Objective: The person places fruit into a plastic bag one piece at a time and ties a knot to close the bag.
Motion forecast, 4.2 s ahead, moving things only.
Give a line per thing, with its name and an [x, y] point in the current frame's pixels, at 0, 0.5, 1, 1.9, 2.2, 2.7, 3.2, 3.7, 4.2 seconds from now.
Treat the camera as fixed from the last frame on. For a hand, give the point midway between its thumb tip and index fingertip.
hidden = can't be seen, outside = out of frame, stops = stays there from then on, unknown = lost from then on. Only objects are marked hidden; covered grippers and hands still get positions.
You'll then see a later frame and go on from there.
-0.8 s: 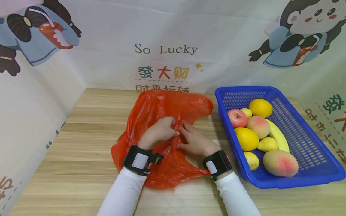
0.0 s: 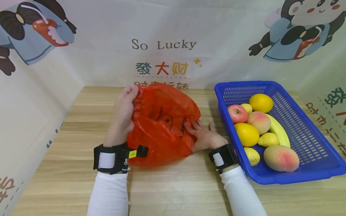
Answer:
red plastic bag: [163, 125] [165, 124] [168, 127] [171, 128] [171, 127] stops
yellow orange: [261, 103] [261, 103] [261, 103] [261, 103] [261, 103] [259, 103] [259, 103] [261, 100] [271, 87]
left hand: [139, 90] [143, 87] [149, 89] [153, 91] stops
right hand: [182, 135] [182, 132] [180, 123] [236, 91] [244, 97] [245, 99] [245, 103] [249, 98] [257, 83]

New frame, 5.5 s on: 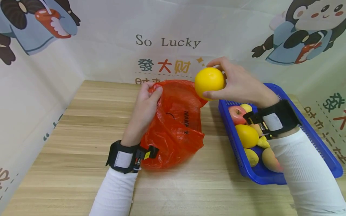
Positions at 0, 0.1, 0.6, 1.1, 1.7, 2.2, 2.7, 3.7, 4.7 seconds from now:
yellow orange: [210, 83] [201, 87] [178, 104] [171, 114] hidden hidden hidden hidden hidden
left hand: [158, 88] [158, 88] [159, 88] [156, 87] [152, 85] [145, 85] [145, 85] [147, 86] [149, 86]
right hand: [200, 83] [193, 87] [171, 105] [163, 117] [155, 135] [150, 134] [167, 121] [222, 98] [222, 115]

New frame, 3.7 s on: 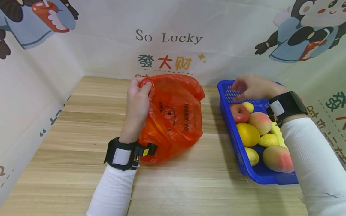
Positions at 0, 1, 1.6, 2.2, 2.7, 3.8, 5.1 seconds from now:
red apple: [240, 113] [238, 113] [237, 113] [244, 96] [246, 82] [199, 88] [168, 105]
right hand: [224, 96] [223, 113] [222, 114] [229, 98] [229, 83] [187, 93] [160, 108]

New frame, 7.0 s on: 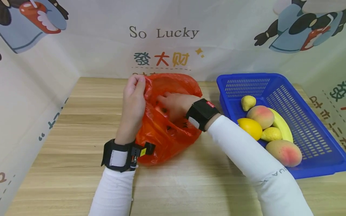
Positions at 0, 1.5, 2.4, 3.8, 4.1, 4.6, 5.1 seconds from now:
yellow orange: [250, 128] [250, 128] [252, 137] [242, 99] [222, 92] [189, 99] [171, 114]
right hand: [157, 113] [232, 117] [235, 137] [223, 98] [207, 92] [177, 100] [163, 116]

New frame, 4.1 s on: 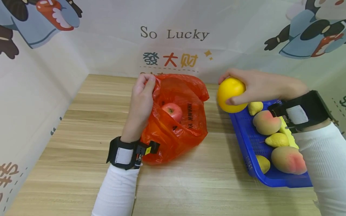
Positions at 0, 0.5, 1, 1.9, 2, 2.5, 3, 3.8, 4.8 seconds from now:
yellow orange: [232, 95] [199, 100] [179, 115] [173, 125] [173, 126] [175, 129] [176, 129] [185, 130] [185, 130]
right hand: [216, 94] [185, 101] [170, 116] [164, 128] [164, 127] [166, 126] [167, 126] [193, 100] [254, 110]

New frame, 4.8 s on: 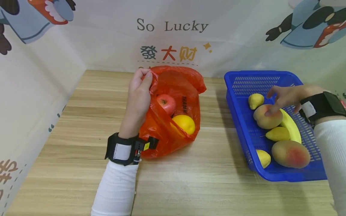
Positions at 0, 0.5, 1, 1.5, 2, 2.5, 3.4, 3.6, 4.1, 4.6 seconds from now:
small peach: [268, 116] [266, 116] [263, 117] [263, 117] [265, 117] [265, 99] [228, 86] [215, 88] [195, 91] [182, 92]
right hand: [255, 105] [254, 115] [249, 118] [249, 118] [251, 117] [251, 99] [217, 87] [206, 89] [190, 90] [177, 93]

